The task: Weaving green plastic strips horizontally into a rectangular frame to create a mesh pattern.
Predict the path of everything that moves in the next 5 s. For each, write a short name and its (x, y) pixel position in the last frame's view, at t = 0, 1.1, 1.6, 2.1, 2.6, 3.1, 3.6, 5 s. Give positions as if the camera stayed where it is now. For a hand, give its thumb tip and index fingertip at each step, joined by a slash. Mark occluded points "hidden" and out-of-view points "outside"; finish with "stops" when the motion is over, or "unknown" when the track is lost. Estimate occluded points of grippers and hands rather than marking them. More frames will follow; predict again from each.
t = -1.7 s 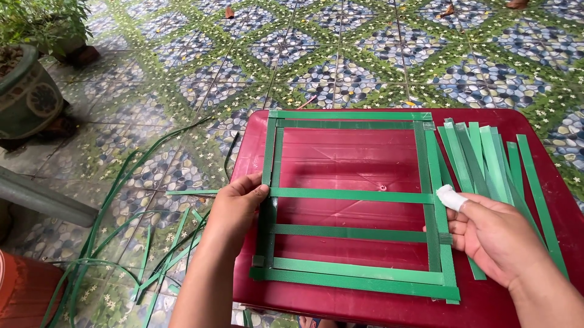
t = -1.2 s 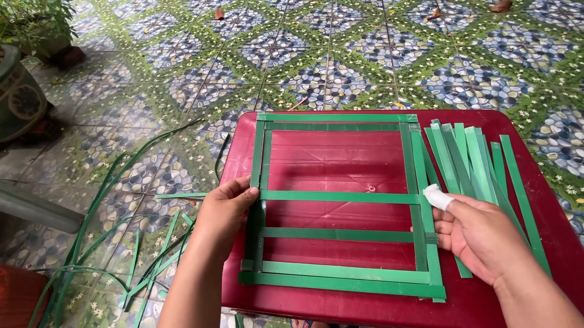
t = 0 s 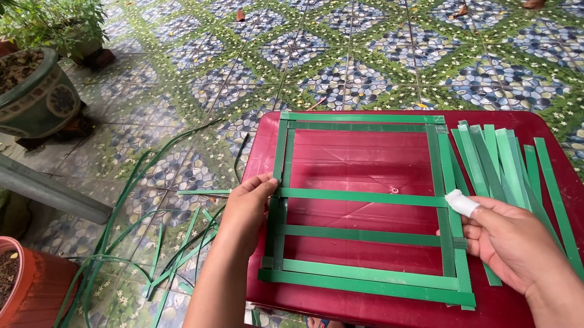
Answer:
green plastic strip: (362, 197) (362, 193) (366, 190) (370, 190) (371, 191) (376, 182) (374, 192) (370, 200)
left hand: (275, 182)/(278, 177) (274, 177)/(289, 179) (278, 178)/(281, 181) (278, 177)/(283, 181) (279, 177)/(287, 180) (280, 175)/(292, 182) stops

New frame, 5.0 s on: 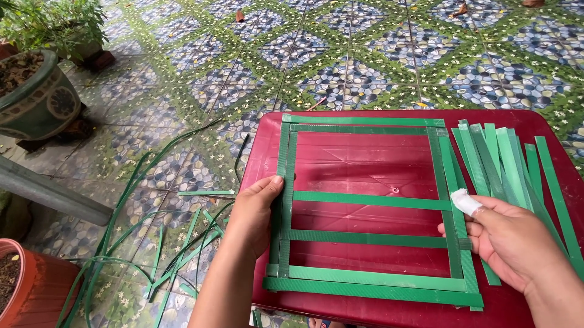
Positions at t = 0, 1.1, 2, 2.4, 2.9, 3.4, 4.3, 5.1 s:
rectangular green strip frame: (368, 204) (363, 205) (369, 201) (368, 201) (367, 202) (353, 218) stops
green plastic strip: (370, 200) (365, 204) (371, 195) (369, 198) (367, 199) (350, 214) stops
green plastic strip: (461, 182) (461, 182) (461, 182) (461, 182) (461, 182) (461, 182) (454, 205) (347, 204)
left hand: (281, 179)/(291, 180) (277, 179)/(294, 174) (280, 186)/(294, 179) (281, 191)/(288, 183) (280, 191)/(284, 188) (271, 203)/(269, 202) (289, 189)/(294, 191) (315, 183)/(326, 189)
right hand: (469, 206)/(465, 197) (459, 206)/(448, 200) (465, 207)/(450, 197) (467, 214)/(451, 197) (466, 216)/(451, 195) (479, 221)/(488, 216) (454, 236)/(473, 222) (434, 227)/(414, 213)

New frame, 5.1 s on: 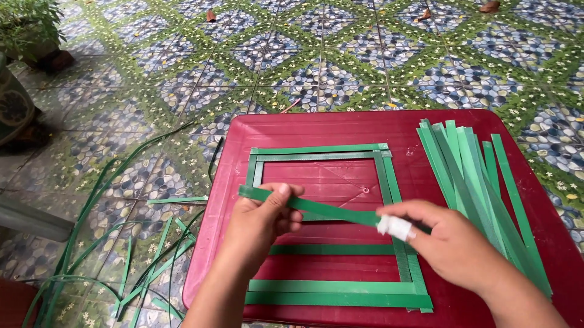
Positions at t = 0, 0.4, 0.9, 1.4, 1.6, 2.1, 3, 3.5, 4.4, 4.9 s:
rectangular green strip frame: (326, 220) (326, 220) (326, 220) (298, 223) (298, 224) (302, 230) (306, 229) stops
green plastic strip: (315, 208) (282, 186) (298, 189) (303, 190) (305, 191) (299, 190) (286, 189) (292, 188) (320, 191) (383, 178)
left hand: (286, 186)/(297, 192) (243, 175)/(256, 177) (259, 179)/(274, 182) (263, 179)/(278, 183) (265, 180)/(281, 184) (262, 178)/(277, 181) (238, 174)/(248, 181) (239, 174)/(248, 181) (262, 177)/(272, 182) (330, 180)/(339, 190)
right hand: (403, 225)/(385, 211) (426, 193)/(415, 192) (419, 208)/(405, 201) (404, 206)/(383, 205) (396, 208)/(381, 206) (396, 201)/(386, 200) (399, 209)/(386, 200) (397, 202)/(384, 198) (422, 184)/(393, 197) (483, 167)/(458, 164)

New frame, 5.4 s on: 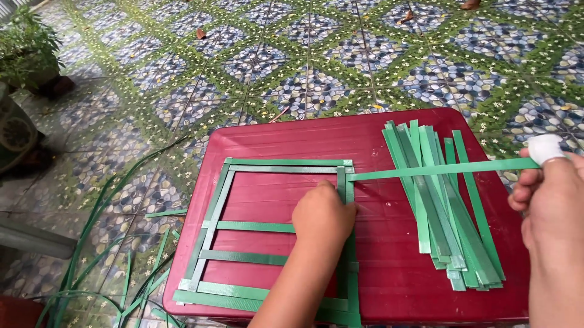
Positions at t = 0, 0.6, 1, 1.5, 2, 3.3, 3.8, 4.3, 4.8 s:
green plastic strip: (443, 169) (397, 186) (354, 190) (320, 202) (307, 203) (270, 213) (251, 202) (254, 193) (274, 198)
left hand: (351, 208)/(331, 203) (331, 192)/(324, 184) (327, 207)/(326, 194) (324, 204)/(325, 195) (215, 204)/(211, 191) (223, 200)/(232, 199) (219, 198)/(231, 198) (217, 208)/(227, 197) (217, 207)/(224, 192)
right hand: (544, 166)/(529, 150) (481, 185)/(475, 177) (411, 207)/(400, 197) (372, 213)/(365, 206) (383, 210)/(369, 204) (277, 215)/(270, 206) (267, 210)/(257, 207) (273, 202)/(265, 194) (264, 203)/(258, 193)

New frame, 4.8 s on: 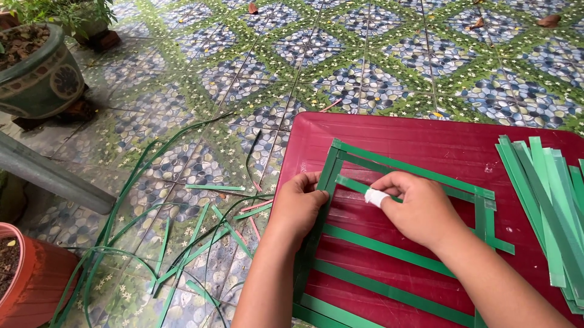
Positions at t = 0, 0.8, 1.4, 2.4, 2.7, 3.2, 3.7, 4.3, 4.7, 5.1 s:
rectangular green strip frame: (400, 248) (403, 250) (398, 245) (398, 242) (398, 242) (398, 238) (393, 241) (405, 239) (404, 236) (408, 233)
green plastic strip: (399, 200) (378, 213) (385, 209) (383, 210) (383, 211) (383, 209) (412, 213) stops
dark green plastic strip: (549, 208) (549, 208) (549, 208) (549, 208) (549, 208) (549, 208) (549, 208) (554, 214) (575, 186) outside
left hand: (333, 199)/(336, 183) (326, 192)/(335, 179) (319, 182)/(326, 174) (322, 181)/(325, 176) (321, 180)/(323, 175) (321, 178)/(323, 173) (324, 184)/(325, 179) (322, 180)/(330, 175) (319, 180)/(328, 177) (321, 177)/(328, 172)
right hand: (386, 204)/(374, 190) (371, 216)/(353, 201) (375, 216)/(357, 198) (373, 213)/(356, 197) (372, 213)/(356, 197) (371, 211)/(355, 195) (399, 219)/(383, 187) (565, 249)/(577, 242) outside outside

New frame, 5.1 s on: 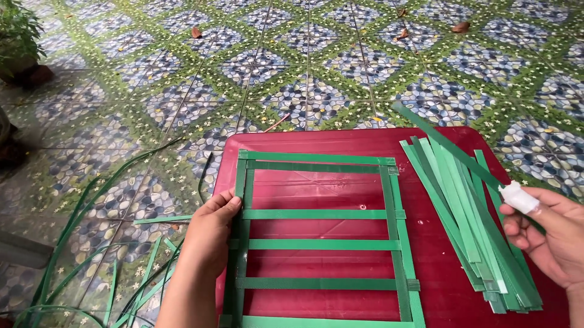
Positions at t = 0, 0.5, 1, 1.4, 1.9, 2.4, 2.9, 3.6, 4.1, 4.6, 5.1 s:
rectangular green strip frame: (319, 242) (316, 249) (308, 259) (308, 259) (308, 259) (308, 259) (308, 259) (308, 259) (308, 259) (319, 262) (322, 263)
dark green plastic strip: (470, 164) (385, 198) (340, 214) (341, 209) (321, 211) (296, 213) (277, 222) (299, 234) (300, 260) (306, 243) (308, 251)
left hand: (239, 199)/(247, 193) (239, 203)/(247, 197) (268, 194)/(261, 184) (271, 197)/(271, 192) (260, 197)/(260, 194) (243, 198)/(235, 192) (341, 223)/(338, 206) (376, 224)/(351, 219) (376, 223)/(360, 228) (380, 208)/(370, 222) (384, 211)/(371, 222)
right hand: (519, 204)/(507, 188) (447, 227)/(432, 213) (405, 227)/(399, 217) (425, 214)/(419, 201) (411, 219)/(402, 207) (414, 219)/(400, 211) (411, 221)/(397, 212) (410, 220)/(395, 214) (413, 223)/(395, 216) (409, 221)/(392, 216) (409, 219)/(394, 216)

